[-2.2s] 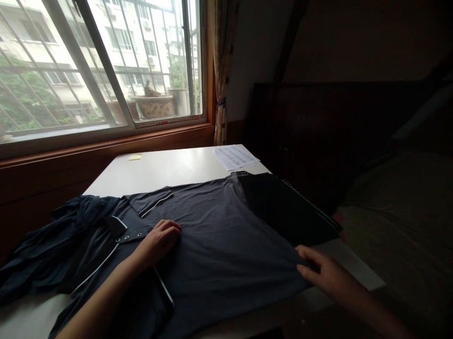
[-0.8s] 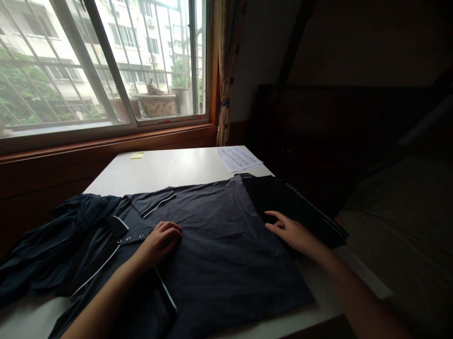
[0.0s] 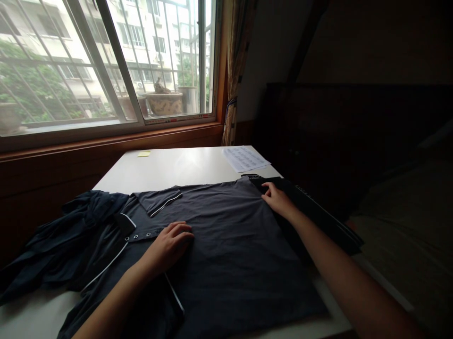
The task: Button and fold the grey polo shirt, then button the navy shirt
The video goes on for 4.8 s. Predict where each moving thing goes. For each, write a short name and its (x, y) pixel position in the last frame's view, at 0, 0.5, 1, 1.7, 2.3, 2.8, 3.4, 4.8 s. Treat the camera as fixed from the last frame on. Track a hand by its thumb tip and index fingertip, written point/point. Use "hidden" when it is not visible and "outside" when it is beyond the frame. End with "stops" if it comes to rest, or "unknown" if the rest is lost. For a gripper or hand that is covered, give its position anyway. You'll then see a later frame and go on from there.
left hand: (186, 243)/(195, 239) (201, 262)/(211, 241) (202, 263)/(211, 241) (201, 261)/(211, 241) (178, 187)/(178, 185) (176, 184)/(178, 185) (188, 184)/(192, 179) (190, 191)/(186, 181)
right hand: (263, 196)/(261, 187) (258, 205)/(258, 193) (255, 193)/(254, 183) (246, 175)/(244, 176) (244, 183)/(243, 178) (244, 184)/(245, 179) (243, 185)/(245, 178) (247, 184)/(248, 179)

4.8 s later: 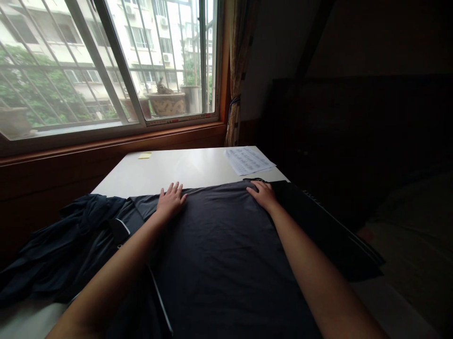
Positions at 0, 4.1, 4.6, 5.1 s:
grey polo shirt: (197, 256) (176, 293) (181, 311) (195, 250)
right hand: (248, 188)/(250, 183) outside/(401, 334) outside/(446, 305) (279, 198)/(277, 196)

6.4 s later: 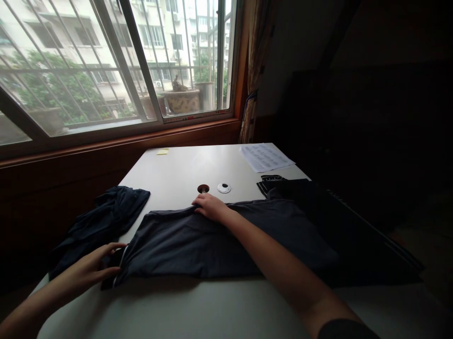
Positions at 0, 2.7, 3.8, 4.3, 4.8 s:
grey polo shirt: (216, 242) (181, 274) (180, 269) stops
left hand: (120, 264)/(123, 246) (117, 253)/(125, 240) (174, 227)/(172, 226) stops
right hand: (196, 211)/(192, 205) (265, 225)/(261, 222) (262, 213)/(261, 209) (259, 218)/(260, 211) (264, 214)/(260, 211)

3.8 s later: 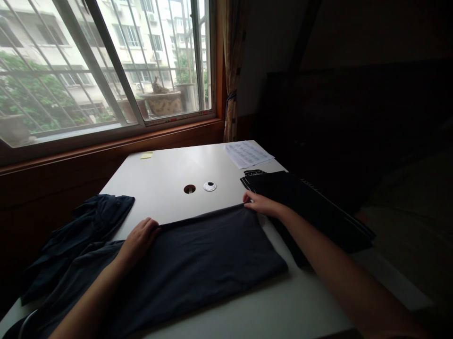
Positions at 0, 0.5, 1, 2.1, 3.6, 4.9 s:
left hand: (160, 230)/(159, 229) (160, 230)/(159, 229) (160, 229)/(159, 229) (147, 227)/(148, 220) (106, 255)/(110, 244) (85, 249)/(83, 250)
right hand: (245, 206)/(244, 203) (243, 211)/(244, 204) (247, 207)/(244, 205) (232, 232)/(233, 212) (235, 221)/(235, 204) (236, 222)/(236, 205)

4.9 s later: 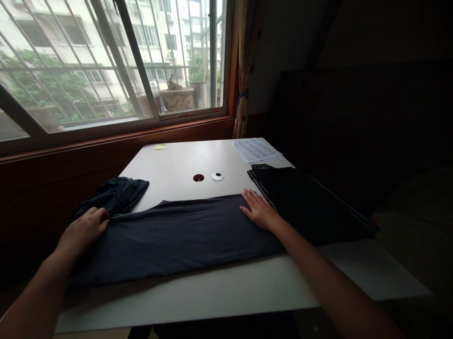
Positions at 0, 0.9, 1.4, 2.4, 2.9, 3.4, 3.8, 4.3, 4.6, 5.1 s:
right hand: (241, 208)/(242, 193) (243, 208)/(243, 194) (243, 207)/(243, 194) (229, 213)/(227, 198) (236, 210)/(236, 195) (238, 208)/(239, 195) (238, 208)/(239, 195) (240, 207)/(239, 195) (242, 207)/(239, 195) (247, 204)/(244, 194)

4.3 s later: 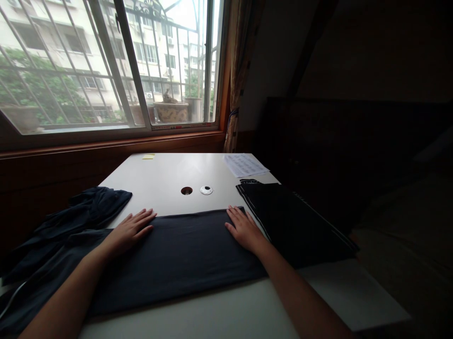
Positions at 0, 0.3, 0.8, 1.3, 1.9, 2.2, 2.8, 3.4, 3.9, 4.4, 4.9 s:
grey polo shirt: (156, 264) (156, 264) (156, 264) (156, 264) (157, 261) (156, 261) (157, 260) (176, 249) (208, 242) stops
right hand: (227, 224)/(227, 211) (229, 223)/(227, 211) (234, 221)/(232, 209) (238, 222)/(244, 206) (241, 222)/(236, 210) (243, 221)/(237, 212) (243, 213)/(237, 206) (258, 199)/(251, 186) (292, 192)/(284, 184) (294, 200)/(292, 195) (301, 211)/(299, 199)

